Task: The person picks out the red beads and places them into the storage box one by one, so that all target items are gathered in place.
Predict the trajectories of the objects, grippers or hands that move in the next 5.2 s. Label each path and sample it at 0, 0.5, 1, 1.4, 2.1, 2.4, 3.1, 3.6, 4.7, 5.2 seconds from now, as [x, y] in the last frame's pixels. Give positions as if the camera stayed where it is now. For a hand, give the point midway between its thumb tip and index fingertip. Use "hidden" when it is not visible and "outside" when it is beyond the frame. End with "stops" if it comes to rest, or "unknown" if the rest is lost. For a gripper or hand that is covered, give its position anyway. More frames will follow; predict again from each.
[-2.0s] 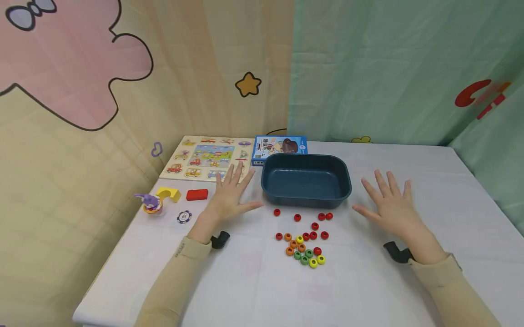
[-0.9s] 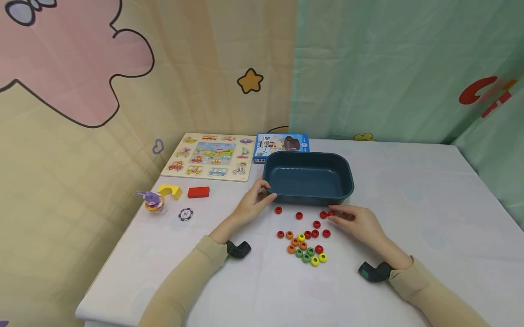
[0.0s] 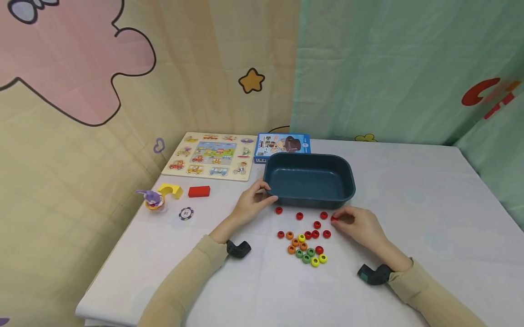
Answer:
red bead: [333, 218] [339, 224] [311, 169] [287, 174] [282, 178] stops
red bead: [327, 234] [327, 234] [327, 234] [327, 234] [327, 234] [327, 234] [327, 234] [326, 234] [286, 165] [289, 176]
right hand: [333, 221] [335, 227] [309, 172] [284, 174] [279, 178] [280, 173] [324, 223] [323, 233] [284, 166] [287, 175]

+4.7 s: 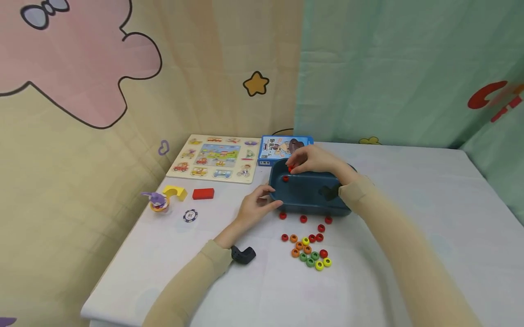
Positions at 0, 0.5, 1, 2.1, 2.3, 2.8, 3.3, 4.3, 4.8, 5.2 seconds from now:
red bead: [291, 168] [293, 178] stops
red bead: [328, 220] [328, 220] [328, 220] [328, 220] [328, 220] [330, 223] [330, 228] [302, 179] stops
right hand: [289, 169] [291, 178] [293, 176] [333, 226] [331, 226] [329, 226] [329, 232] [300, 180] [302, 180] [303, 173]

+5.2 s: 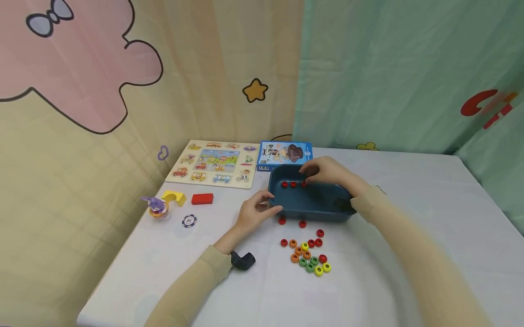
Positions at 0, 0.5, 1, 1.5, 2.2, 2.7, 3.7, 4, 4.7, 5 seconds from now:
red bead: [320, 233] [320, 233] [320, 233] [319, 232] [321, 192] [312, 179] [315, 184] stops
right hand: [302, 177] [323, 219] [321, 235] [319, 235] [320, 195] [311, 180] [312, 171] [319, 214] [315, 243] [315, 244]

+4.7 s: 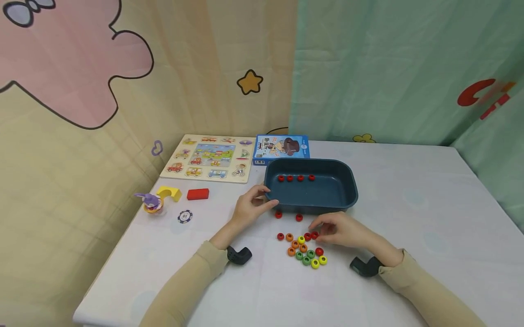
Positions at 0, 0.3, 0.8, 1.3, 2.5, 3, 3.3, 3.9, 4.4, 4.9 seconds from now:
red bead: [314, 235] [315, 235] [318, 191] [318, 170] [322, 179] stops
red bead: [307, 236] [307, 236] [307, 236] [307, 236] [307, 236] [307, 236] [307, 236] [308, 237] [303, 194] [287, 181]
right hand: [312, 237] [313, 238] [318, 192] [317, 172] [320, 168] [311, 223] [307, 239] [305, 241] [301, 197] [284, 181]

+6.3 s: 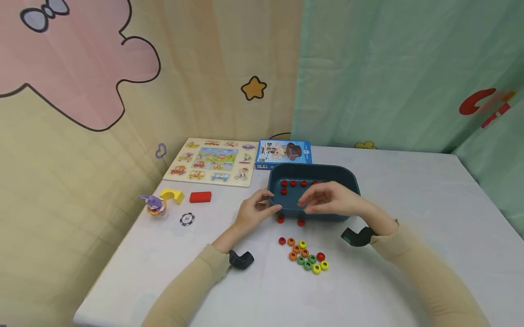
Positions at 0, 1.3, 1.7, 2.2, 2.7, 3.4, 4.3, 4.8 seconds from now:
red bead: [300, 223] [302, 225] [305, 230] [305, 213] [294, 184] [292, 190] stops
right hand: [303, 207] [301, 230] [302, 233] [302, 216] [292, 183] [288, 189] [323, 243] [318, 255]

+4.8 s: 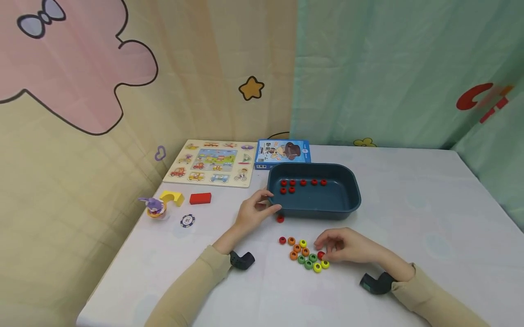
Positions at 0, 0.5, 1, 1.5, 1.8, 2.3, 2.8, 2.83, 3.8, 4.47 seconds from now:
red bead: [321, 255] [322, 251] [320, 185] [303, 185] [302, 187] stops
right hand: [319, 255] [320, 252] [317, 186] [299, 183] [299, 187] [299, 188] [305, 182] [305, 186] [278, 241] [283, 237]

